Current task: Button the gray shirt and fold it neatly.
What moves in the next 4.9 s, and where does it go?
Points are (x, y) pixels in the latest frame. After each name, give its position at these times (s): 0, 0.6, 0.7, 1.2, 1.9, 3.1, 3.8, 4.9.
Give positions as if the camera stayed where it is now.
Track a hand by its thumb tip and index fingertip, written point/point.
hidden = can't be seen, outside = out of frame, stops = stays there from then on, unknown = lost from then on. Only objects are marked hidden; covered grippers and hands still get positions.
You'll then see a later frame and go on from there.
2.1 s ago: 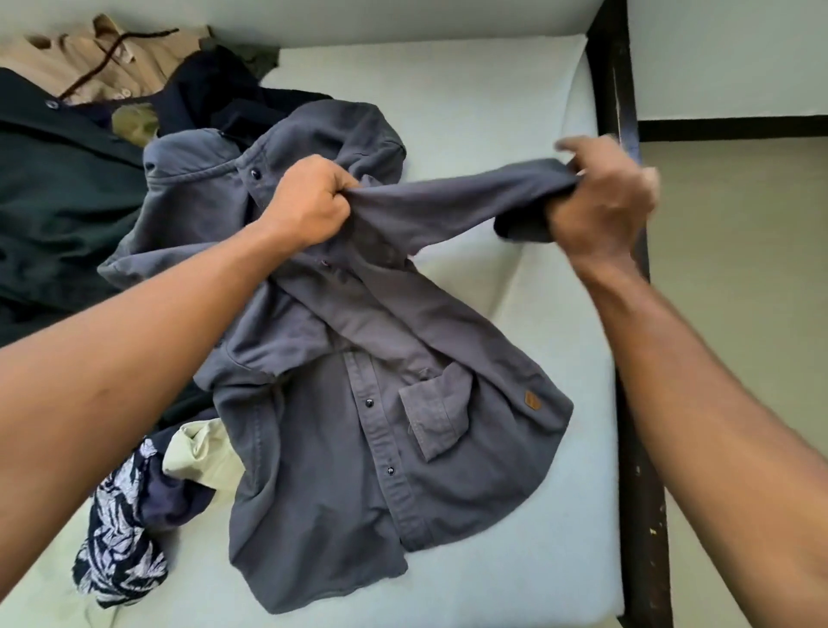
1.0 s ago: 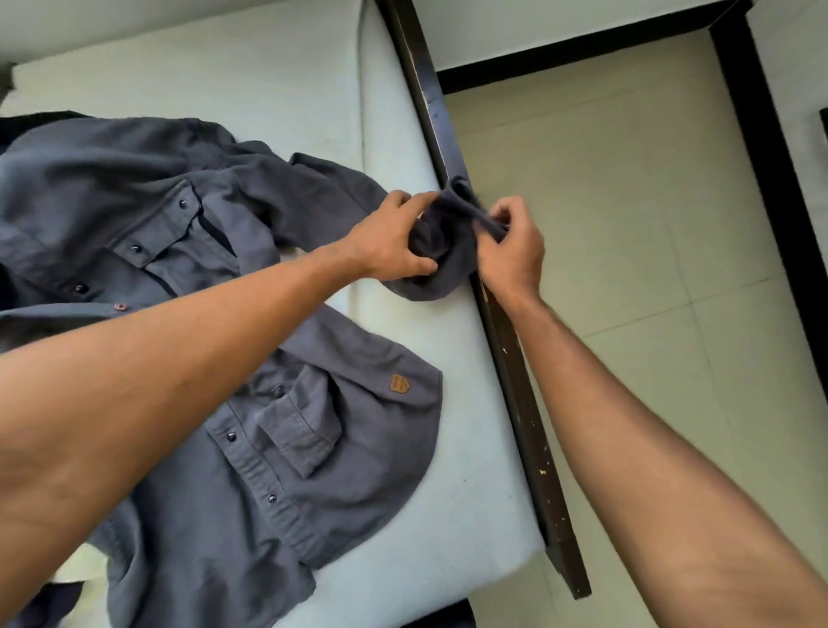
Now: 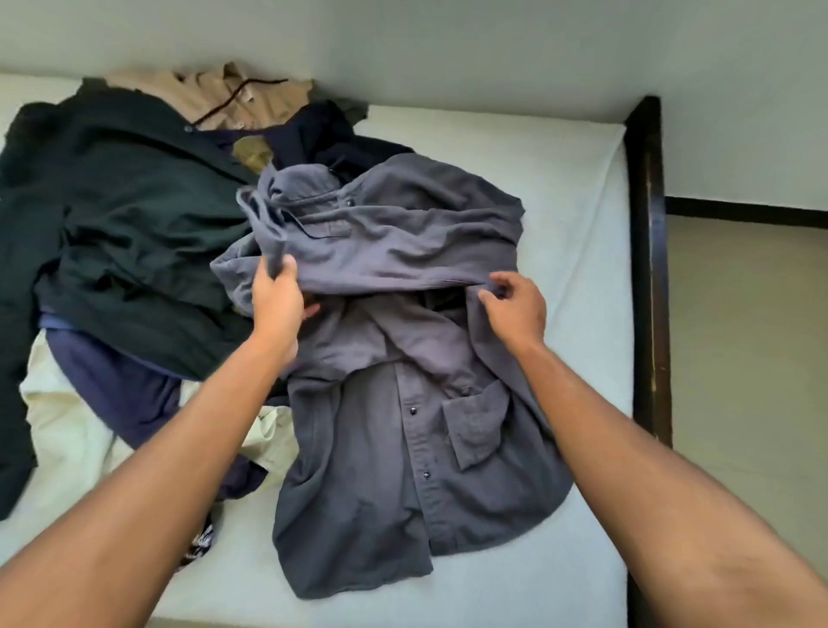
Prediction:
gray button-up shirt: (395, 350) (428, 349) (436, 348) (427, 355) (365, 373) (356, 370) (358, 406) (347, 374)
left hand: (294, 258)/(297, 252) (444, 241)/(464, 216) (453, 236)/(485, 205) (469, 210)/(489, 206) (271, 202)/(284, 181) (329, 455)/(337, 436) (310, 537)/(309, 549) (313, 226)/(265, 200)
right hand: (480, 293)/(488, 279) (604, 401)/(601, 388) (616, 426)/(613, 416) (572, 435)/(577, 438) (326, 526)/(343, 450) (443, 582)/(457, 551) (445, 565)/(426, 529) (369, 209)/(375, 218)

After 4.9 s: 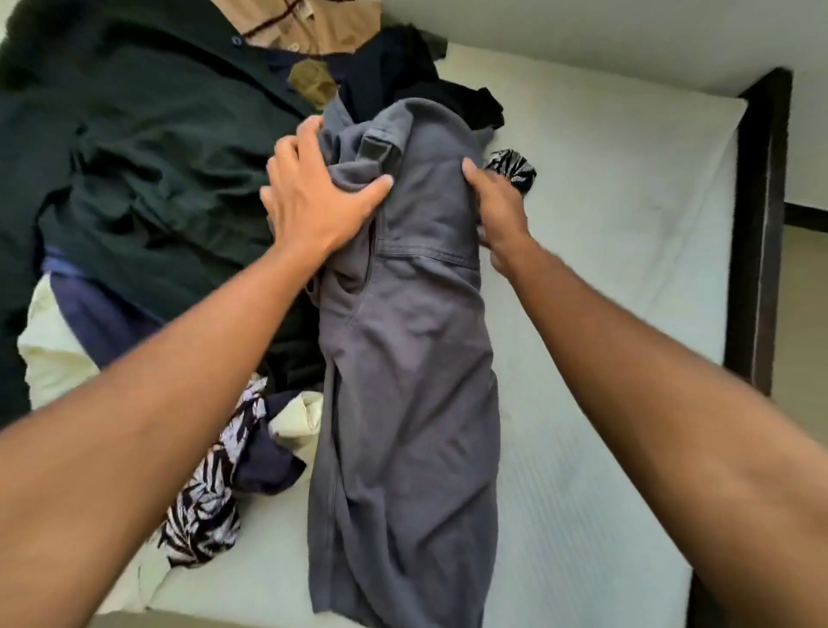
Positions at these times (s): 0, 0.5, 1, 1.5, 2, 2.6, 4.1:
gray button-up shirt: (408, 363) (407, 342) (407, 356) (405, 413) (408, 415) (396, 506) (409, 516)
left hand: (394, 180)/(332, 141) (396, 161)/(329, 99) (384, 170)/(385, 134) (332, 288)/(375, 280) (401, 284)/(397, 186) (382, 451)/(405, 435) (364, 513)/(307, 473)
right hand: (455, 166)/(455, 180) (444, 181)/(449, 131) (438, 171)/(439, 140) (471, 323)/(444, 298) (444, 280)/(446, 197) (455, 482)/(441, 423) (441, 544)/(509, 471)

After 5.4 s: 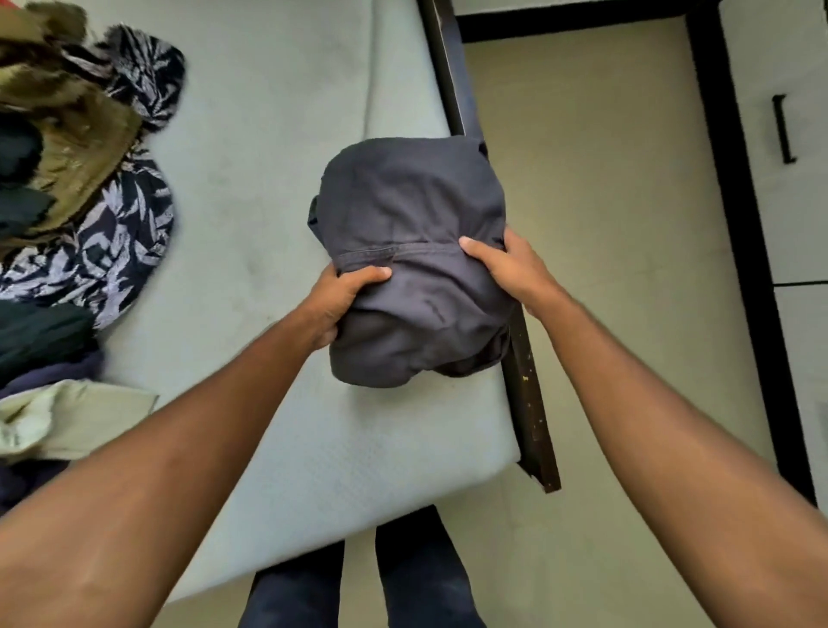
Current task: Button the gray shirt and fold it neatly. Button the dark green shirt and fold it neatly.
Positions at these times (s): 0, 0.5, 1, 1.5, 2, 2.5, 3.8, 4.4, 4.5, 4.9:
gray button-up shirt: (414, 259) (411, 256) (386, 277) stops
dark green button-up shirt: (41, 337) (41, 337) (41, 337) (41, 337) outside outside (100, 414) outside hidden outside
left hand: (395, 272)/(379, 259) (411, 271)/(393, 211) (258, 297)/(262, 288) outside outside (103, 363)/(125, 371) outside unknown
right hand: (457, 242)/(474, 229) (414, 244)/(435, 194) (374, 218)/(380, 203) (28, 232)/(16, 196) outside (89, 280)/(72, 294) outside unknown

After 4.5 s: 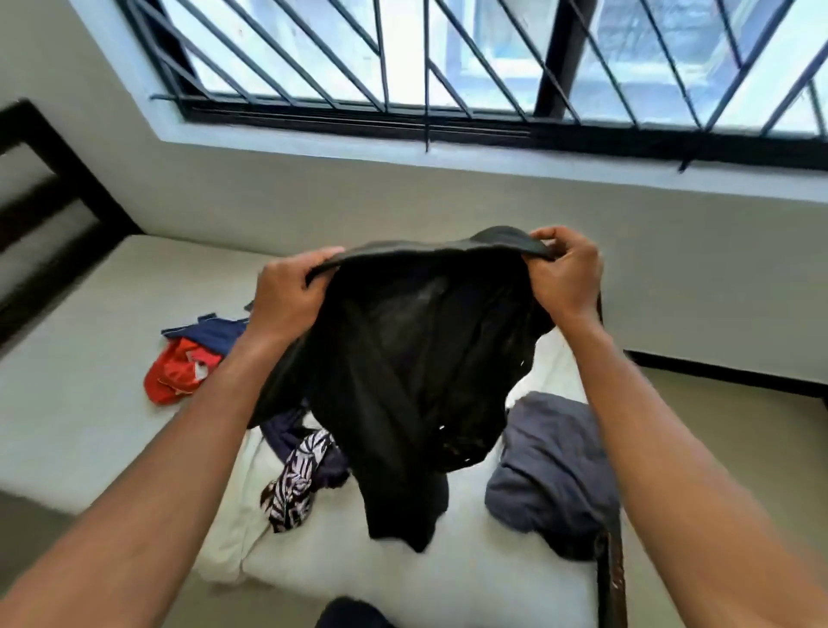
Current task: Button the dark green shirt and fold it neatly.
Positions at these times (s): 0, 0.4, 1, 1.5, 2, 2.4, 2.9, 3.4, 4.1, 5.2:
dark green button-up shirt: (408, 363) (423, 393) (398, 386) (392, 392) (378, 403) (384, 403) (364, 385) (377, 356) (400, 421) (398, 423)
left hand: (332, 267)/(341, 251) (338, 292)/(346, 290) (338, 293)/(336, 278) (300, 307)/(303, 302) (307, 326)/(300, 305) (300, 322)/(303, 304) (281, 291)/(283, 278) (295, 215)/(290, 198) (337, 456)/(335, 446) (327, 494)/(341, 492)
right hand: (527, 248)/(526, 239) (496, 331)/(506, 352) (364, 284)/(370, 274) (355, 299)/(361, 295) (310, 311)/(343, 295) (338, 333)/(340, 319) (315, 359)/(317, 348) (330, 391)/(335, 395) (364, 463)/(385, 453) (390, 539)/(375, 532)

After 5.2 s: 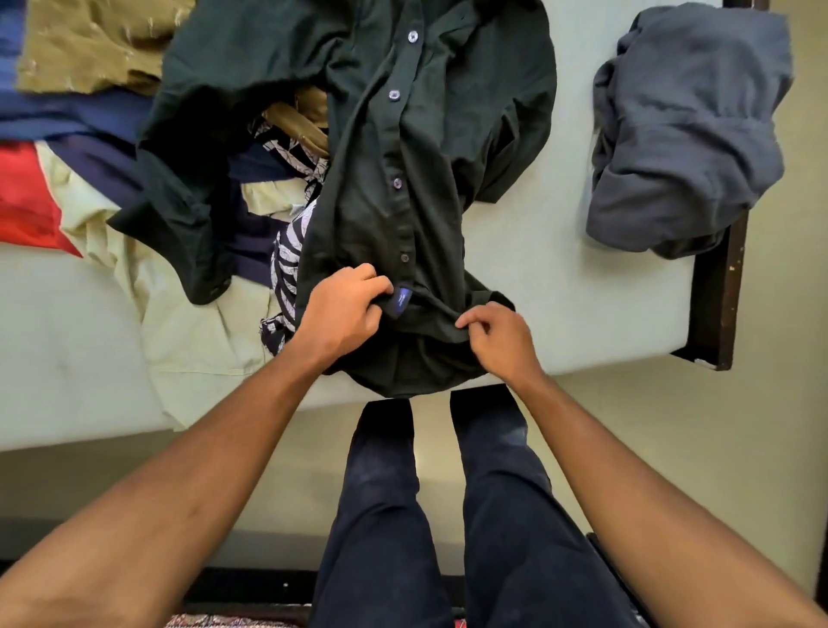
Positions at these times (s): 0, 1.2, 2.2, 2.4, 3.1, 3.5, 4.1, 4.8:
dark green button-up shirt: (388, 149) (414, 156) (403, 148) (404, 155) (396, 169) (395, 167) (395, 180) (388, 182)
left hand: (370, 308)/(384, 294) (370, 284)/(350, 262) (306, 207)/(300, 223) (340, 245)/(339, 223) (295, 331)/(300, 298) (355, 345)/(338, 296) (352, 283)/(348, 290) (363, 291)/(360, 291)
right hand: (477, 324)/(455, 324) (510, 292)/(533, 308) (522, 283)/(513, 277) (507, 300)/(508, 278) (370, 314)/(376, 297) (440, 331)/(424, 310) (373, 306)/(376, 292) (381, 311)/(369, 301)

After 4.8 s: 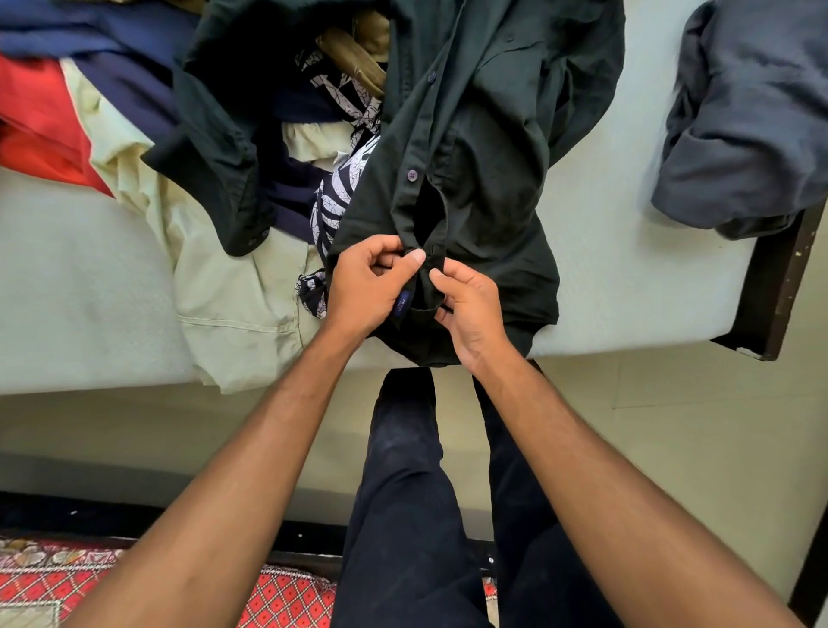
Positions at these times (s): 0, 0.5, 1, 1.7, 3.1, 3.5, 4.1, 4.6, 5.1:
dark green button-up shirt: (453, 129) (459, 136) (458, 135) (458, 133) (456, 130) (456, 131) (453, 119) (457, 110) (460, 108)
left hand: (415, 252)/(410, 251) (417, 253)/(421, 258) (427, 244)/(429, 256) (431, 251)/(434, 256) (412, 243)/(416, 252) (416, 248)/(420, 253) (400, 187)/(398, 172) (421, 175)/(415, 158) (425, 171)/(418, 162)
right hand: (430, 275)/(418, 263) (436, 262)/(436, 248) (437, 261)/(444, 250) (452, 264)/(445, 249) (427, 256)/(420, 257) (429, 264)/(428, 257) (438, 192)/(447, 192) (437, 190)/(441, 179) (443, 193)/(451, 176)

